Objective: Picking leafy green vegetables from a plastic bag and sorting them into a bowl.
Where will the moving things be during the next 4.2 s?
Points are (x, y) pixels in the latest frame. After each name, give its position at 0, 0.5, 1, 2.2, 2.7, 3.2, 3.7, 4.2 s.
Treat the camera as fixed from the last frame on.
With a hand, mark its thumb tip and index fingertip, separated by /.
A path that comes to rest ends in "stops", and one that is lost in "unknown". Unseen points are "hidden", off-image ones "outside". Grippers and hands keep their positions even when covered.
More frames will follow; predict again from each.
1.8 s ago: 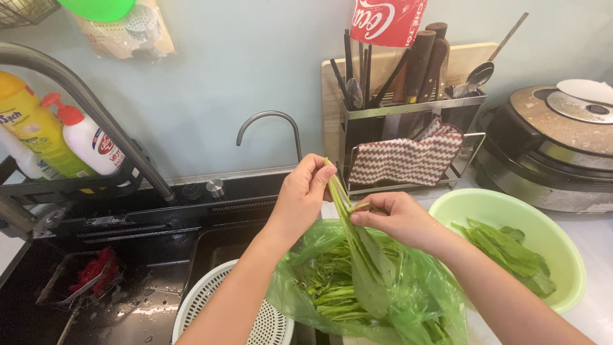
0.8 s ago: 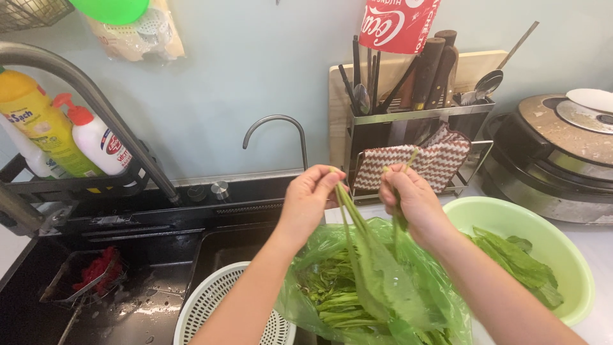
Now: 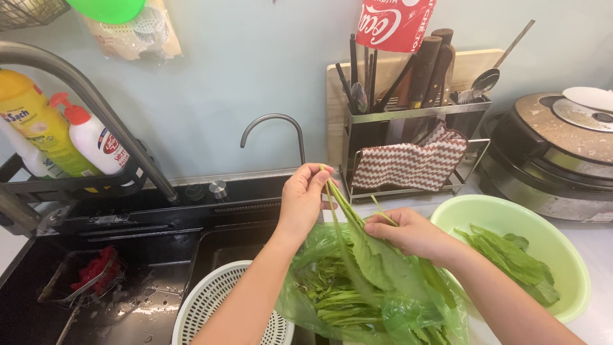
leafy green stalk: (375, 255) (380, 259) (367, 253) (395, 259) (510, 236) (523, 267) stops
leafy green stalk: hidden hidden hidden hidden hidden hidden (344, 284) (375, 242)
left hand: (322, 169)/(330, 171) (337, 174)/(345, 175) (336, 168)/(346, 170) (350, 178)/(347, 169) (329, 201)/(333, 198) (309, 294)/(315, 290) (313, 295)/(325, 282) (356, 213)/(355, 209)
right hand: (370, 228)/(364, 236) (355, 201)/(353, 203) (375, 177)/(371, 187) (356, 202)/(353, 203) (467, 170)/(472, 173) (391, 243)/(389, 237) (361, 285)/(358, 281) (371, 222)/(364, 209)

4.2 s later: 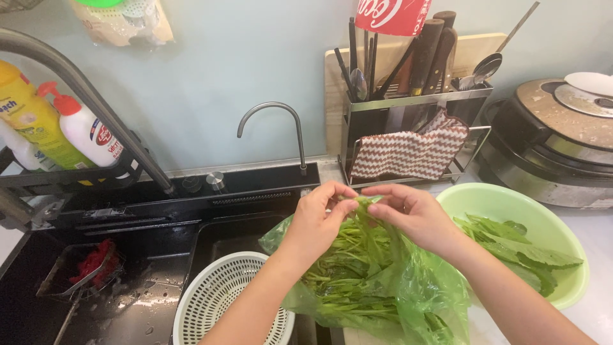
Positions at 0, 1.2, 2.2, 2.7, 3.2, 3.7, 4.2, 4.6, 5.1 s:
leafy green stalk: (375, 230) (372, 227) (369, 231) (370, 237) (360, 242) (361, 238) (373, 231) (370, 239) (358, 250)
left hand: (356, 202)/(355, 198) (333, 162)/(335, 137) (332, 156)/(334, 150) (338, 157)/(341, 150) (310, 139)/(316, 123) (291, 128)/(297, 114) (289, 154)/(293, 144) (319, 159)/(322, 146) (336, 164)/(340, 161)
right hand: (371, 210)/(364, 198) (351, 174)/(348, 177) (358, 160)/(354, 177) (353, 172)/(350, 181) (353, 179)/(341, 187) (339, 206)/(346, 216) (382, 165)/(376, 181) (341, 183)/(340, 177) (336, 183)/(339, 185)

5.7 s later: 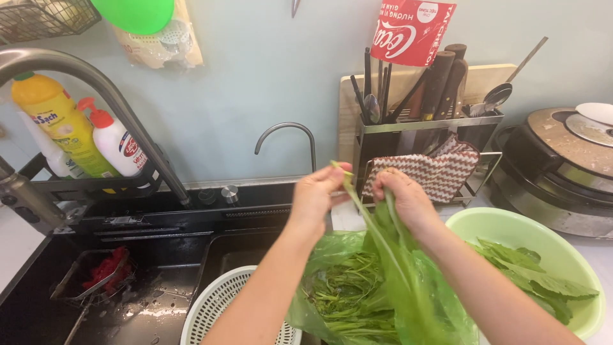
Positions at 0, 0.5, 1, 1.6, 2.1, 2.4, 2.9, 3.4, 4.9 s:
leafy green stalk: (397, 261) (387, 253) (404, 242) (443, 202) (525, 285) (529, 279) stops
leafy green stalk: hidden hidden hidden hidden hidden hidden (370, 300) (381, 274) (410, 247)
left hand: (340, 167)/(348, 161) (298, 161)/(300, 156) (343, 188)/(344, 183) (343, 190)/(351, 183) (351, 270)/(353, 275) (323, 300)/(326, 287) (321, 302)/(332, 294) (355, 254)/(362, 249) (353, 232)/(355, 233)
right hand: (381, 178)/(375, 188) (360, 227)/(362, 243) (365, 203)/(362, 203) (442, 153)/(436, 157) (469, 254)/(497, 231) (395, 257)/(383, 255) (398, 296)/(394, 292) (398, 278)/(391, 273) (406, 239)/(412, 265)

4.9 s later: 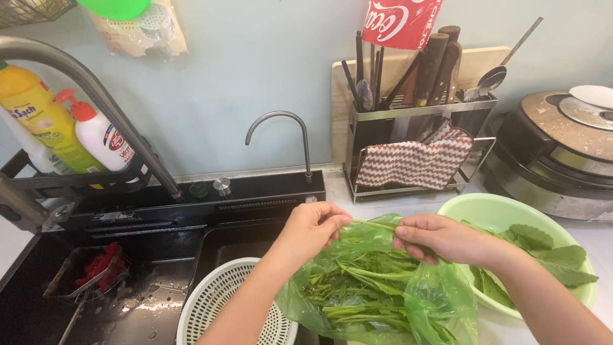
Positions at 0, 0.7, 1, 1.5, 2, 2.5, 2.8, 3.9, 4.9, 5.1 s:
leafy green stalk: (402, 233) (513, 251) (517, 258) (517, 258) (517, 258) (517, 258) (517, 258) hidden hidden hidden
leafy green stalk: (375, 277) (383, 278) (375, 276) (369, 260) (357, 265) (376, 252) (396, 248) (525, 236) (514, 267) (514, 267)
left hand: (346, 220)/(348, 221) (350, 286)/(353, 281) (339, 272)/(342, 268) (331, 253)/(349, 236) (357, 197)/(356, 196) (355, 195)/(354, 190) (356, 197)/(357, 189) (338, 254)/(350, 254) (339, 273)/(345, 268) (332, 277)/(346, 263)
right hand: (400, 226)/(406, 251) (511, 245)/(529, 230) (391, 268)/(388, 262) (378, 258)/(374, 259) (371, 211)/(360, 206) (368, 207)/(361, 207) (388, 184)/(382, 184) (511, 163)/(506, 169) (409, 283)/(412, 280) (397, 287)/(400, 265)

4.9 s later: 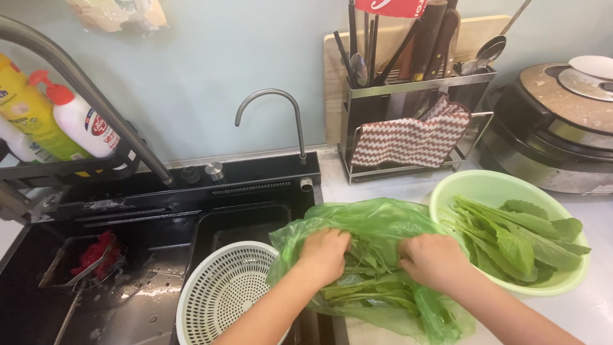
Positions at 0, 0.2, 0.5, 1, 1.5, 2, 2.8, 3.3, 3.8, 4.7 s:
leafy green stalk: hidden hidden (348, 278) (379, 252) (384, 238) (381, 247) (405, 233) (505, 241) (497, 243) (497, 243)
left hand: (335, 254)/(341, 249) (329, 258)/(342, 244) (323, 264)/(338, 258) (350, 230)/(351, 228) (349, 213)/(358, 217) (357, 219)/(362, 211) (380, 174)/(384, 171) (328, 256)/(341, 250) (326, 254)/(337, 252) (334, 208)/(330, 209)
right hand: (406, 261)/(408, 258) (394, 265)/(396, 244) (368, 300)/(366, 277) (377, 261)/(374, 240) (381, 215)/(369, 208) (383, 217)/(374, 214) (401, 174)/(388, 182) (466, 214)/(484, 180) (361, 275)/(361, 271) (351, 241)/(347, 227)

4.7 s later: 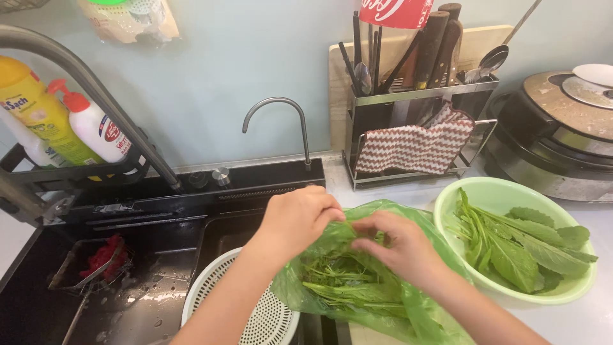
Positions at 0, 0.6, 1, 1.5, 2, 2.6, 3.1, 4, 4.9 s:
leafy green stalk: (340, 238) (365, 234) (396, 233) (447, 200) (510, 245) (513, 240) (513, 240) hidden hidden
leafy green stalk: hidden hidden hidden hidden hidden (374, 269) (398, 238) (498, 240) (512, 238)
leafy green stalk: hidden hidden hidden hidden hidden hidden (375, 278) (364, 293) (389, 262)
left hand: (339, 212)/(335, 214) (301, 178)/(306, 176) (327, 169)/(330, 168) (374, 192)/(374, 193) (334, 267)/(333, 275) (348, 248)/(348, 248) (345, 253)/(348, 222) (311, 290)/(317, 270) (357, 237)/(361, 221)
right hand: (355, 245)/(351, 232) (394, 250)/(384, 249) (381, 216)/(366, 223) (431, 166)/(412, 169) (485, 208)/(504, 190) (399, 279)/(370, 257) (397, 220)/(387, 218) (457, 209)/(458, 198) (380, 243)/(372, 238)

